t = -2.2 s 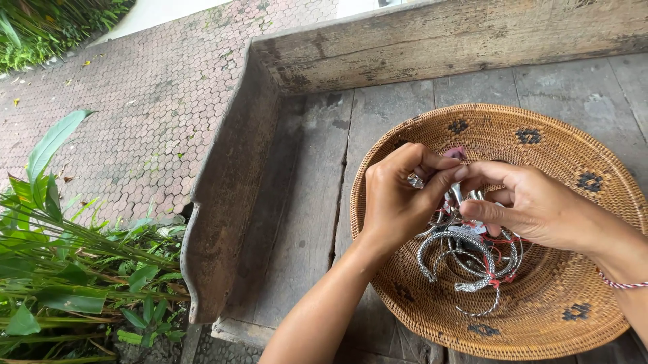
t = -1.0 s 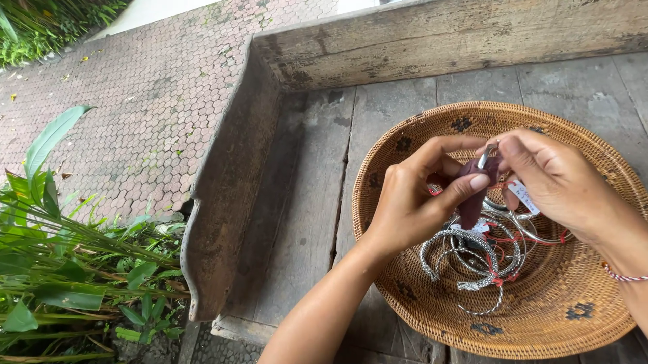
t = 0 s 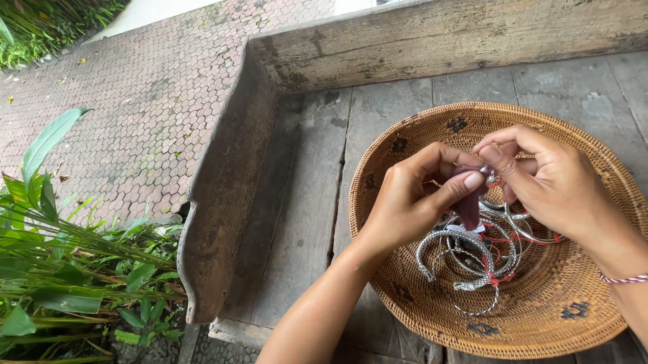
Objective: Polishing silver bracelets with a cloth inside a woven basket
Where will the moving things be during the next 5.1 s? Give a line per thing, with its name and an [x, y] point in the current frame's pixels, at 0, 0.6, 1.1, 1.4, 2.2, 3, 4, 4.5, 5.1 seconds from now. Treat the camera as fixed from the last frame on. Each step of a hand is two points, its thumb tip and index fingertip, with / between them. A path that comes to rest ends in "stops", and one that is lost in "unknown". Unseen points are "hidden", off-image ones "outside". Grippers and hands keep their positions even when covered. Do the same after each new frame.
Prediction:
small purple polishing cloth: [467, 196] [470, 201] [470, 207] [474, 211] [474, 209] [450, 148] [483, 152] [470, 145] [463, 149]
smooth silver cuff bracelet with tag: [488, 173] [492, 173] [491, 177] [494, 180] [488, 172] [485, 165] [494, 187] [492, 183] [477, 186]
left hand: [480, 181]/[481, 173] [476, 185]/[479, 169] [480, 188]/[474, 186] [485, 193]/[479, 185] [479, 187]/[475, 188] [441, 149]/[433, 146] [470, 175]/[483, 162] [463, 168]/[472, 150] [463, 164]/[463, 148]
right hand: [486, 155]/[480, 154] [489, 152]/[484, 164] [485, 159]/[477, 158] [484, 162]/[471, 156] [481, 167]/[465, 160] [488, 159]/[481, 172] [483, 188]/[472, 200] [479, 183]/[463, 198] [481, 188]/[455, 188]

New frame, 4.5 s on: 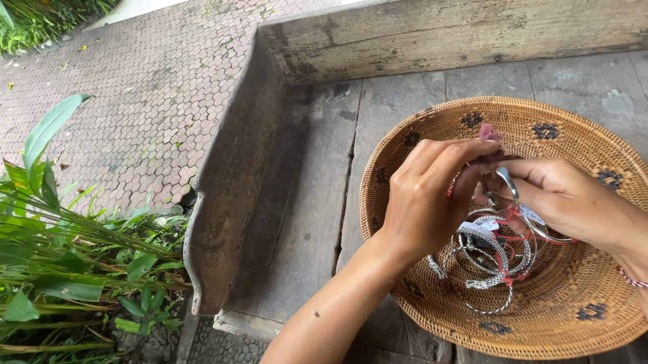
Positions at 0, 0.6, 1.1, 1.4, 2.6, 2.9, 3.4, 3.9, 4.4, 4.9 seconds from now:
small purple polishing cloth: [489, 142] [481, 145] [490, 165] [493, 159] [492, 158] [481, 162] [489, 152] [483, 157] [491, 157] [495, 157]
smooth silver cuff bracelet with tag: [505, 181] [490, 184] [514, 182] [512, 184] [508, 190] [491, 186] [510, 181] [502, 182] [493, 187] [505, 191]
left hand: [480, 165]/[491, 147] [480, 160]/[482, 144] [489, 171]/[486, 159] [489, 168]/[493, 157] [481, 170]/[498, 149] [473, 179]/[490, 152] [466, 172]/[495, 144] [473, 174]/[487, 147] [478, 173]/[494, 150] [475, 173]/[489, 153]
right hand: [491, 181]/[475, 195] [494, 186]/[466, 185] [497, 183]/[473, 179] [492, 190]/[468, 183] [502, 177]/[479, 195] [495, 178]/[479, 189] [505, 173]/[484, 182] [497, 179]/[482, 193] [488, 177]/[467, 173] [490, 185]/[476, 187]

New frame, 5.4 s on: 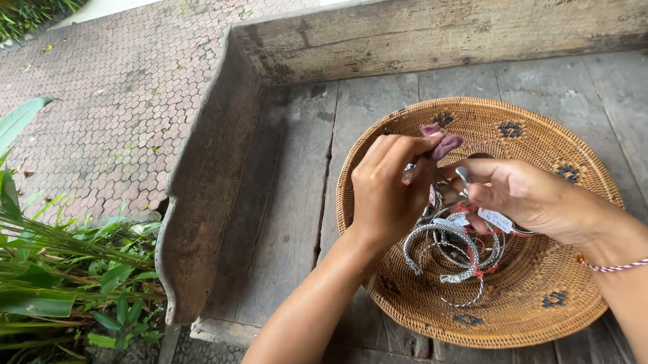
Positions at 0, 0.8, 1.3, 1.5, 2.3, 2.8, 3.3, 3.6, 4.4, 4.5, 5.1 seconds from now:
small purple polishing cloth: [440, 142] [463, 165] [454, 160] [451, 159] [435, 150] [435, 140] [458, 140] [460, 149] [455, 158] [454, 162] [461, 160]
smooth silver cuff bracelet with tag: [461, 179] [468, 155] [475, 153] [469, 150] [460, 156] [455, 151] [470, 163] [472, 170] [467, 176] stops
left hand: [426, 156]/[437, 140] [455, 185]/[462, 178] [457, 178]/[458, 163] [470, 176]/[461, 165] [447, 160]/[446, 159] [436, 146]/[434, 153] [482, 194]/[476, 125] [484, 193]/[474, 136] [483, 198]/[458, 158] [486, 198]/[457, 161] [487, 201]/[474, 146]
right hand: [473, 195]/[436, 188] [473, 171]/[462, 166] [488, 157]/[451, 148] [482, 155]/[448, 135] [472, 158]/[454, 140] [474, 153]/[460, 139] [487, 145]/[480, 135] [476, 154]/[481, 161] [479, 160]/[471, 161] [481, 158]/[475, 159] [479, 163]/[480, 164]

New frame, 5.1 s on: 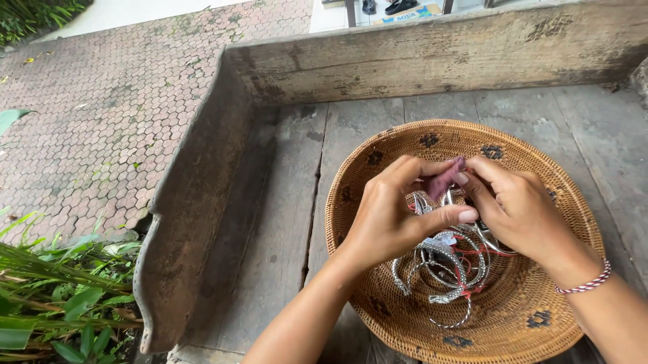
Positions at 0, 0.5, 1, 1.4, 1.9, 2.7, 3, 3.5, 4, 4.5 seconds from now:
small purple polishing cloth: [443, 179] [438, 172] [444, 170] [439, 171] [443, 170] [437, 167] [427, 163] [424, 170] [434, 171] [439, 168]
smooth silver cuff bracelet with tag: [453, 197] [456, 185] [454, 186] [455, 186] [455, 185] [446, 182] [446, 182] [447, 187] stops
left hand: [470, 219]/[456, 166] [455, 194]/[442, 175] [465, 203]/[453, 185] [453, 191]/[447, 171] [449, 184]/[446, 168] [455, 190]/[431, 193] [445, 180]/[439, 162] [444, 183]/[424, 183] [451, 188]/[441, 180] [453, 185]/[459, 175]
right hand: [460, 182]/[461, 184] [459, 182]/[453, 187] [459, 186]/[466, 201] [461, 188]/[455, 197] [459, 191]/[457, 200] [452, 190]/[464, 219] [453, 187]/[462, 220] [451, 195]/[463, 224] stops

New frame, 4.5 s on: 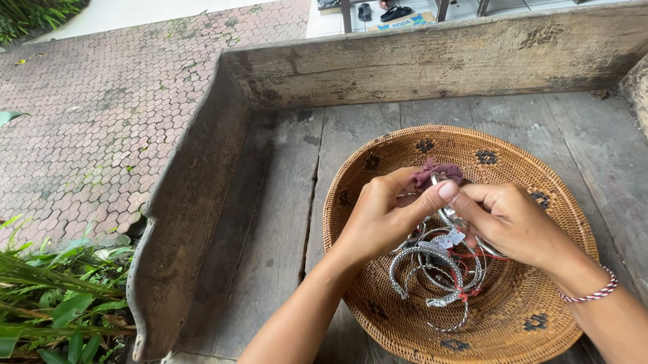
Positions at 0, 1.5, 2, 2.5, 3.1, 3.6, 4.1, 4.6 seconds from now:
small purple polishing cloth: [437, 173] [431, 165] [427, 171] [433, 167] [464, 177] [454, 182] [467, 193] [477, 206]
smooth silver cuff bracelet with tag: [444, 194] [450, 199] [447, 200] [446, 199] [457, 191] [466, 186] [466, 175] [476, 184]
left hand: [451, 190]/[457, 180] [447, 184]/[444, 170] [447, 188]/[413, 198] [444, 185]/[433, 184] [444, 198]/[455, 173] [433, 198]/[442, 192] [440, 196]/[452, 197] [463, 211]/[474, 209]
right hand: [449, 198]/[464, 231] [450, 210]/[458, 235] [445, 210]/[461, 235] [450, 212]/[456, 232] [457, 203]/[464, 224] [451, 194]/[440, 196] [486, 183]/[449, 157] [497, 207]/[439, 169]

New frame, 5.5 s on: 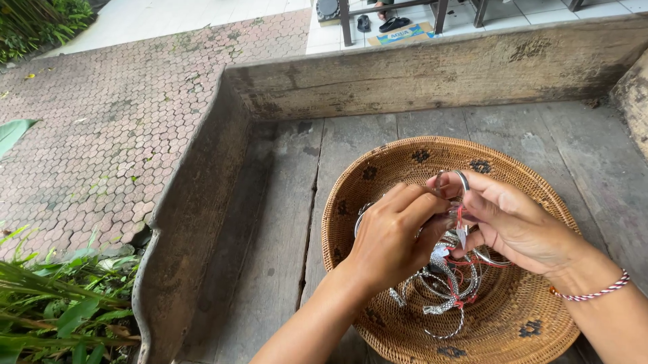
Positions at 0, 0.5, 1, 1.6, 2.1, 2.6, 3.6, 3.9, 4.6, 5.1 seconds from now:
small purple polishing cloth: [453, 214] [469, 222] [469, 226] [478, 231] [468, 227] [460, 232] [460, 228] [472, 220] [462, 218] [443, 199]
smooth silver cuff bracelet with tag: [456, 189] [454, 192] [454, 194] [462, 205] [466, 219] [454, 213] [470, 224] [470, 210] [455, 219] [456, 228]
left hand: [446, 216]/[444, 211] [446, 227]/[441, 222] [445, 233]/[440, 227] [452, 235]/[461, 199] [454, 237]/[451, 226] [447, 239]/[441, 237] [427, 242]/[444, 236] [445, 232]/[462, 215] [442, 233]/[449, 223] [430, 204]/[433, 192]
right hand: [469, 199]/[433, 184] [463, 194]/[435, 198] [460, 193]/[436, 202] [465, 184]/[469, 215] [473, 190]/[448, 214] [455, 210]/[445, 228] [474, 249]/[451, 201] [476, 244]/[461, 185] [458, 259]/[450, 190] [463, 263]/[446, 186]

